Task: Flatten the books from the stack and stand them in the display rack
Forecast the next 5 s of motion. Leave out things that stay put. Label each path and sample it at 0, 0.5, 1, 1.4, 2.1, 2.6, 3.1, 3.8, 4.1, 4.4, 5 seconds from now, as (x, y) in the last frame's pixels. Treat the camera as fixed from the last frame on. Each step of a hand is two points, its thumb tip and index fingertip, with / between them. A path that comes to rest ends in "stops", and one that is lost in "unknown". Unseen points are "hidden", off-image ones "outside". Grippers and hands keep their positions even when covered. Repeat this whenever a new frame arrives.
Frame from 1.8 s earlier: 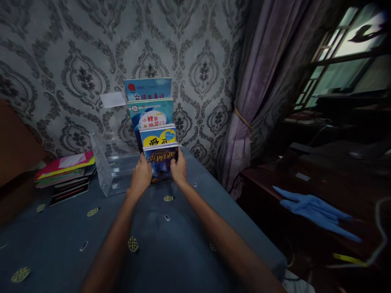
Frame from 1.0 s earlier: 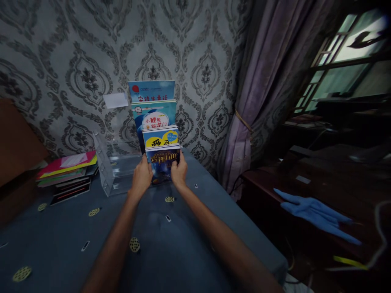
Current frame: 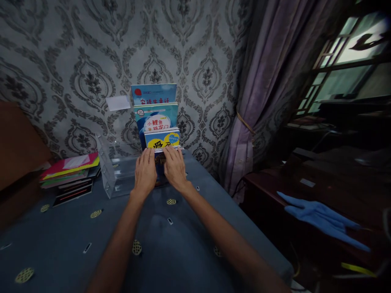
left hand: (151, 163)/(154, 149) (152, 162)/(154, 149) (155, 149)/(152, 135) (155, 144)/(150, 132) (152, 142)/(149, 130) (145, 139)/(145, 129) (145, 139)/(147, 133) (145, 143)/(148, 141) stops
right hand: (167, 161)/(160, 148) (167, 160)/(160, 148) (166, 151)/(162, 139) (172, 139)/(171, 128) (167, 138)/(164, 128) stops

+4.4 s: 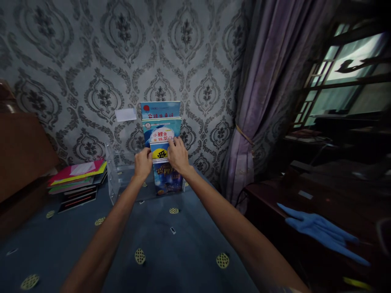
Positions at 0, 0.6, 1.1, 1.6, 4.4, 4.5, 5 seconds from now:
left hand: (151, 153)/(155, 152) (151, 153)/(154, 152) (151, 153)/(154, 152) (151, 153)/(153, 152) (144, 145)/(139, 132) (142, 154)/(138, 141) (135, 223)/(145, 209)
right hand: (170, 147)/(167, 139) (171, 147)/(169, 139) (171, 147)/(170, 140) (171, 147)/(169, 140) (177, 127)/(178, 121) (176, 136)/(177, 126) (138, 229)/(131, 219)

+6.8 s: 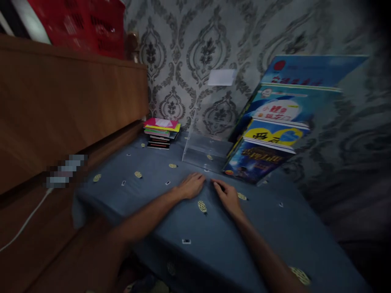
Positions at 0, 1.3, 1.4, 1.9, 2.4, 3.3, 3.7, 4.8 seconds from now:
pink children's picture book: (161, 123) (161, 123) (161, 123) (161, 123) (161, 122) (161, 122) (160, 148) (174, 197)
left hand: (203, 183)/(206, 182) (159, 163)/(162, 162) (159, 155)/(162, 153) (179, 127)/(176, 124) (174, 132)/(172, 131) (170, 131)/(170, 131) (148, 157)/(156, 154) (172, 176)/(174, 166)

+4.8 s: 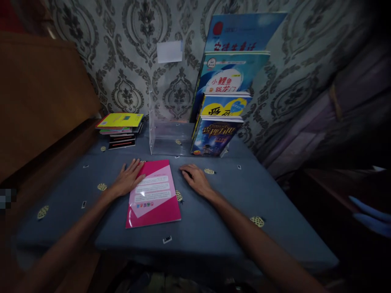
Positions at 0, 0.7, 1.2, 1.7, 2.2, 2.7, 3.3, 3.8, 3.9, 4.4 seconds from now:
pink children's picture book: (153, 193) (171, 197) (172, 197) (172, 198) (171, 198) (171, 197) (171, 198) (173, 198) stops
left hand: (143, 175)/(143, 163) (150, 167)/(156, 158) (151, 168)/(157, 160) (153, 169)/(158, 165) (154, 171)/(157, 165) (161, 175)/(163, 166) (179, 185)/(185, 168) (187, 199)/(196, 181) (188, 203)/(198, 185) (191, 240)/(208, 210)
right hand: (183, 172)/(177, 170) (163, 177)/(157, 173) (164, 176)/(163, 167) (187, 173)/(182, 166) (189, 172)/(182, 165) (191, 171)/(182, 163) (191, 166)/(186, 158) stops

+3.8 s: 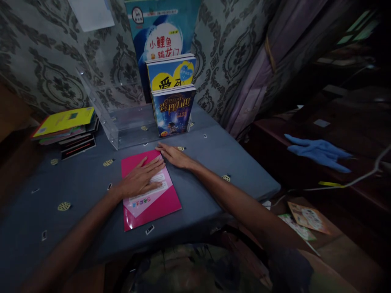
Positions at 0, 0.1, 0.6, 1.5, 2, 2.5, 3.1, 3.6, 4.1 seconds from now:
pink children's picture book: (148, 188) (149, 188) (149, 187) (145, 170) stops
left hand: (161, 184)/(167, 164) (163, 188)/(169, 167) (171, 221)/(181, 187) (167, 198)/(182, 189) (165, 195)/(183, 187) (122, 158)/(127, 151) (118, 169)/(128, 163) (119, 194)/(131, 183) (118, 212)/(135, 197)
right hand: (160, 151)/(153, 144) (160, 151)/(153, 144) (160, 152)/(153, 144) (161, 155)/(153, 145) (160, 157)/(152, 150) (160, 157)/(152, 151) stops

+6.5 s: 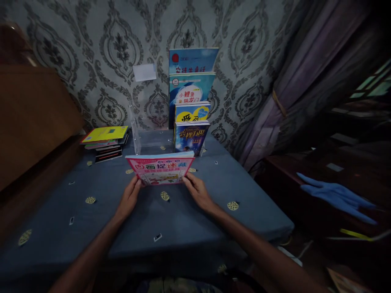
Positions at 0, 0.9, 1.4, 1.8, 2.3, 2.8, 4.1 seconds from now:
pink children's picture book: (161, 169) (161, 185) stops
left hand: (142, 179)/(146, 175) (143, 186)/(144, 178) (145, 184)/(144, 179) (144, 177)/(146, 172) (144, 174)/(147, 169) (143, 173)/(147, 168) (151, 167)/(154, 163)
right hand: (182, 178)/(176, 178) (178, 182)/(176, 184) (178, 182)/(176, 182) (174, 180)/(171, 174) (170, 179)/(168, 179) (170, 175)/(167, 172) (170, 175)/(167, 172)

